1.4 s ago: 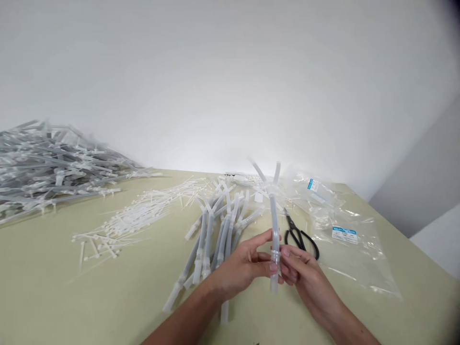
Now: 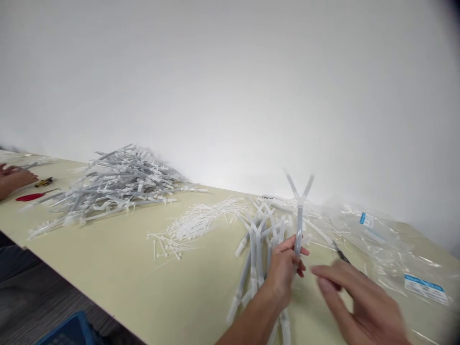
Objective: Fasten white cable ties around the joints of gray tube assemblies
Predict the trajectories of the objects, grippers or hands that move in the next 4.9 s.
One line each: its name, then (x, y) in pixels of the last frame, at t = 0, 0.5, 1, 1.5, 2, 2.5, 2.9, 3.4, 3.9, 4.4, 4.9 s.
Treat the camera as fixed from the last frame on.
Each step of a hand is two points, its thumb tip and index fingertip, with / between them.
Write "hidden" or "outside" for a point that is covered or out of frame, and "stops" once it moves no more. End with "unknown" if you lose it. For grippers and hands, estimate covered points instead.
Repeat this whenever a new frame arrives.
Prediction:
gray Y-shaped tube assembly: (300, 222) (283, 218) (278, 215) (285, 217) (294, 219) (304, 229) (307, 236) (303, 239) stops
white cable tie: hidden hidden hidden (293, 176) (326, 264) (323, 267) (329, 270) (328, 271) (327, 274) (332, 275) (334, 272)
left hand: (305, 257)/(310, 243) (286, 240)/(288, 234) (296, 245)/(286, 224) (302, 244)/(294, 224) (312, 251)/(302, 225) (324, 261)/(313, 236) (332, 266)/(316, 243) (332, 264)/(317, 252) (330, 262)/(315, 251) (336, 267)/(320, 254) (341, 271)/(322, 257)
right hand: (315, 284)/(307, 272) (204, 239)/(203, 232) (203, 230)/(204, 232) (315, 180)/(303, 173) (351, 266)/(342, 260) (337, 269)/(331, 264) (340, 275)/(333, 265) (336, 282)/(336, 262) (325, 291)/(334, 260) (331, 285)/(335, 263) (343, 278)/(343, 268)

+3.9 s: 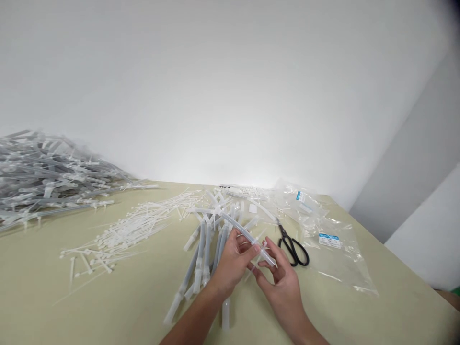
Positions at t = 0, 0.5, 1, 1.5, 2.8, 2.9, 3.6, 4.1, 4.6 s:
white cable tie: (259, 255) (262, 255) (263, 252) (267, 251) (266, 253) (267, 253) (268, 254) (268, 254) (269, 258)
right hand: (257, 270)/(267, 240) (260, 265)/(267, 243) (269, 255)/(272, 247) (271, 254)/(272, 244) (270, 258)/(270, 252) (267, 259)/(269, 250) (268, 261)/(268, 254) (270, 262)/(271, 256) (276, 251)/(277, 237)

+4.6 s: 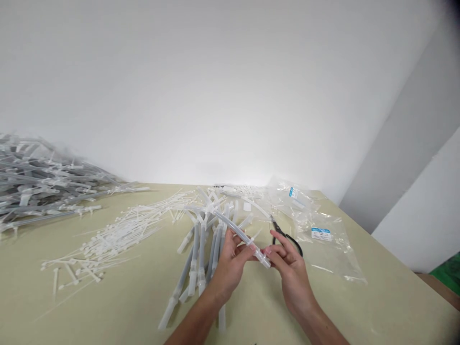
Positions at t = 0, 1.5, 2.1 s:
gray Y-shaped tube assembly: (234, 227) (237, 222) (252, 221)
white cable tie: (263, 256) (265, 253) (265, 266)
left hand: (256, 244)/(249, 236) (257, 246)/(252, 235) (261, 253)/(262, 229)
right hand: (270, 248)/(271, 235) (270, 249)/(272, 248) (268, 249)/(266, 256)

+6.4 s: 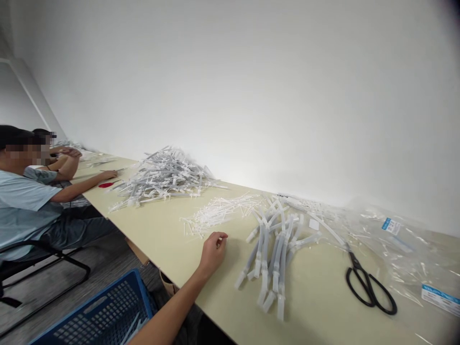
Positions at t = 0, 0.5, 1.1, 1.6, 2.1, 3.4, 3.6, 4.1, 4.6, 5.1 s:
gray Y-shaped tube assembly: (260, 243) (260, 243) (258, 244) (259, 247) (255, 244) (262, 242) (264, 244) (270, 246) (271, 252) (276, 252)
left hand: (223, 239)/(228, 238) (245, 233)/(249, 234) (270, 228)/(264, 228) (267, 223)/(264, 226) (259, 220)/(256, 221) (265, 219)/(263, 213) (263, 219)/(261, 212) (276, 227)/(270, 214) (277, 231)/(277, 224) (279, 236)/(283, 231)

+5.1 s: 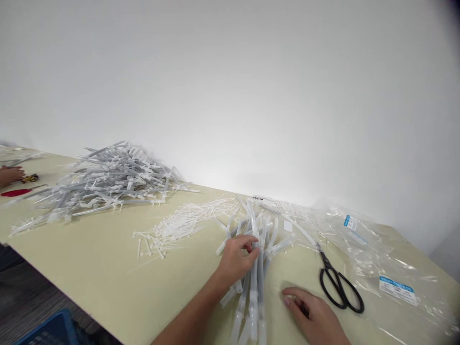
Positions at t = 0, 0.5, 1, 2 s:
gray Y-shaped tube assembly: (254, 268) (248, 271) (270, 274) (292, 284)
left hand: (257, 249)/(261, 243) (255, 247)/(257, 240) (270, 268)/(275, 259) (244, 218)/(245, 222)
right hand: (287, 298)/(282, 298) (286, 297)/(284, 298) (279, 266)/(274, 258) (289, 262)/(278, 261)

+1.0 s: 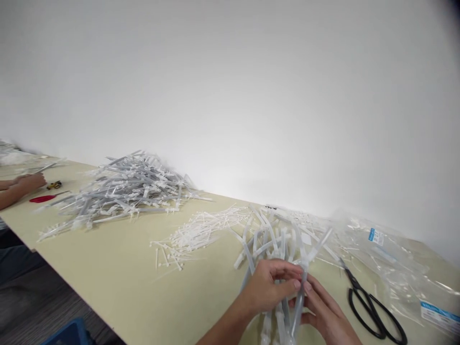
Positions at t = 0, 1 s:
gray Y-shaped tube assembly: (300, 292) (324, 304)
left hand: (303, 286)/(306, 276) (268, 229)/(268, 234)
right hand: (309, 284)/(300, 274) (321, 280)/(305, 277)

